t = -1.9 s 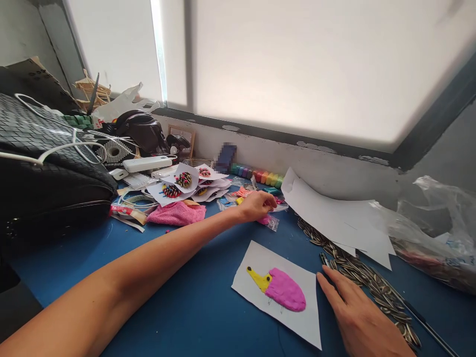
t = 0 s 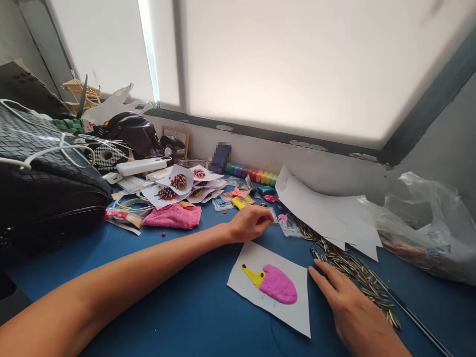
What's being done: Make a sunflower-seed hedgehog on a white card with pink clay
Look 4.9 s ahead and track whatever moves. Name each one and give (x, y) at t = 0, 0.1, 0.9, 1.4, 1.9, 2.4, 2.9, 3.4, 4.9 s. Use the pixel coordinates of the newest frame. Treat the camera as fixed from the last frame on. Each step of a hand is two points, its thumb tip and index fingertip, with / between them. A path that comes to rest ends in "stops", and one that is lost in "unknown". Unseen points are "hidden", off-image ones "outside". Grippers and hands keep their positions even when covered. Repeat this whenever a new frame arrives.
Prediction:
striped sunflower seed: hidden hidden hidden (315, 255) (282, 270) (270, 270) (266, 272) (267, 273) (271, 273)
left hand: (269, 221)/(272, 225) (266, 229)/(269, 235) (265, 252)/(268, 255) (269, 256)/(272, 259) (268, 255)/(270, 258) stops
right hand: (344, 292)/(306, 268) (341, 290)/(307, 268) (323, 254)/(321, 259) (318, 252)/(317, 266) (285, 270)/(280, 273) (277, 271)/(267, 271) (273, 269)/(265, 273) (274, 271)/(265, 275) (318, 241)/(317, 247)

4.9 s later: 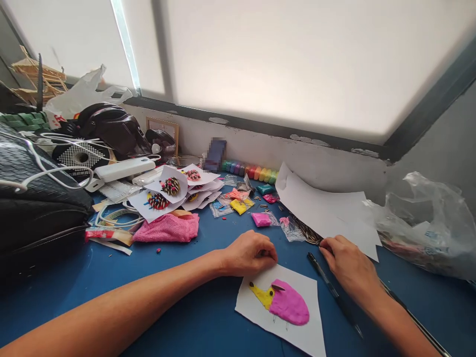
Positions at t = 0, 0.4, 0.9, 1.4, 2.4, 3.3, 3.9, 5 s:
striped sunflower seed: hidden (324, 250) (288, 278) (277, 282) (286, 264) (288, 269) (276, 283) (276, 284)
left hand: (270, 262)/(274, 266) (269, 261)/(274, 265) (269, 261)/(274, 266) (269, 260)/(274, 265) (282, 265)/(280, 260) (277, 266)/(276, 267) (274, 272)/(274, 270) (274, 273)/(274, 270)
right hand: (321, 245)/(319, 251) (322, 244)/(323, 255) (292, 281)/(282, 281) (284, 281)/(275, 287) (288, 264)/(287, 266) (293, 274)/(286, 276) (280, 284)/(272, 287) (281, 282)/(276, 292)

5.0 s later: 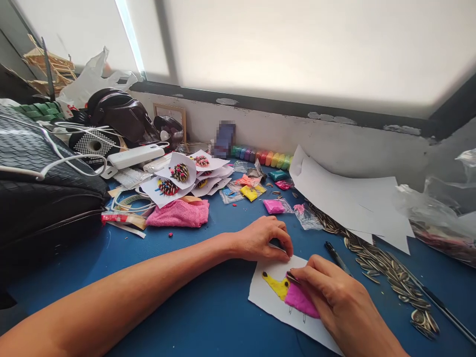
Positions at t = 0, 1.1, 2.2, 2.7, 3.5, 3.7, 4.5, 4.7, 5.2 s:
striped sunflower seed: hidden hidden hidden hidden hidden (337, 248) (297, 270) (295, 270) (294, 270)
right hand: (299, 273)/(292, 283) (302, 280)/(301, 288) (297, 277)/(281, 273) (362, 238)/(359, 247) (350, 239)/(351, 247) (340, 245)/(338, 255) (305, 269)/(296, 274) (303, 271)/(293, 275) (301, 272)/(289, 277)

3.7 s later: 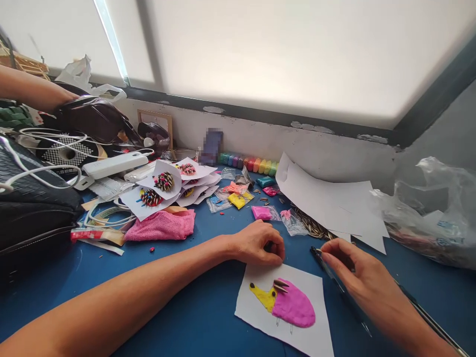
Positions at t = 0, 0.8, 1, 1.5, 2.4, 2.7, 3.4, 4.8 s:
striped sunflower seed: (319, 252) (278, 276) (276, 276) (274, 275) (281, 277) stops
left hand: (279, 263)/(278, 264) (281, 269)/(278, 263) (281, 269)/(279, 263) (281, 270)/(278, 264) (281, 270)/(278, 265) (280, 266)/(278, 266) (279, 262)/(275, 265) (292, 271)/(297, 259)
right hand: (321, 249)/(321, 259) (290, 276)/(281, 281) (288, 278)/(279, 283) (286, 279)/(275, 285) (336, 252)/(329, 254) (339, 253)/(334, 252) (341, 249)/(341, 256) (304, 262)/(302, 264)

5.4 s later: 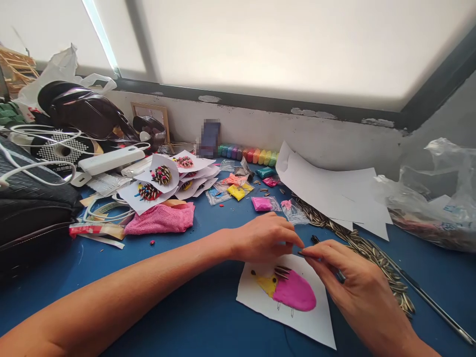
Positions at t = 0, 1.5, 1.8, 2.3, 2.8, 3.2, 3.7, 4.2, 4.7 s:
clear bag with pink clay scrap: (293, 211) (293, 211) (293, 211) (293, 211) (293, 211) (293, 211) (289, 201) stops
white card with clay hedgehog: (286, 294) (286, 294) (286, 294) (286, 294) (286, 294) (286, 294) (282, 280) stops
striped sunflower seed: (300, 252) (286, 265) stops
striped sunflower seed: hidden hidden hidden hidden hidden hidden (325, 225) (305, 260) (301, 263)
left hand: (291, 249)/(299, 254) (283, 255)/(287, 256) (283, 255)/(287, 257) (281, 255)/(283, 255) (278, 249)/(276, 251) (282, 237)/(284, 236) (291, 237)/(292, 229) (272, 240)/(287, 247) (274, 299)/(290, 256)
right hand: (310, 256)/(300, 261) (292, 265)/(282, 274) (292, 265)/(281, 274) (321, 251)/(323, 258) (345, 248)/(341, 249) (334, 226)/(329, 225) (333, 232)/(323, 228) (307, 260)/(301, 264) (303, 264)/(298, 270)

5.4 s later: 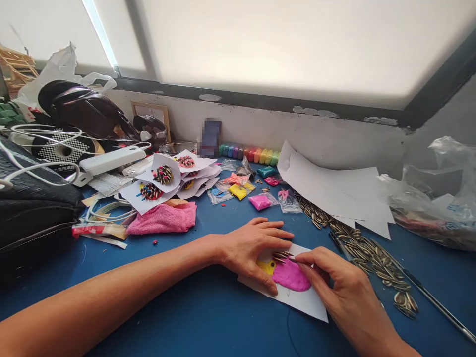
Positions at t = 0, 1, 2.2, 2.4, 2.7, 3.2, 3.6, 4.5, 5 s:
striped sunflower seed: hidden hidden hidden hidden hidden (322, 255) (306, 266) (289, 261) (288, 260)
left hand: (275, 295)/(299, 255) (277, 300)/(302, 256) (281, 302)/(300, 256) (283, 301)/(303, 254) (281, 301)/(302, 253) stops
right hand: (301, 261)/(294, 266) (299, 258)/(289, 264) (332, 237)/(325, 238) (319, 226)/(316, 227) (318, 226)/(318, 234) (320, 258)/(317, 256) (309, 268)/(299, 267) (298, 263)/(289, 269) (296, 261)/(291, 268)

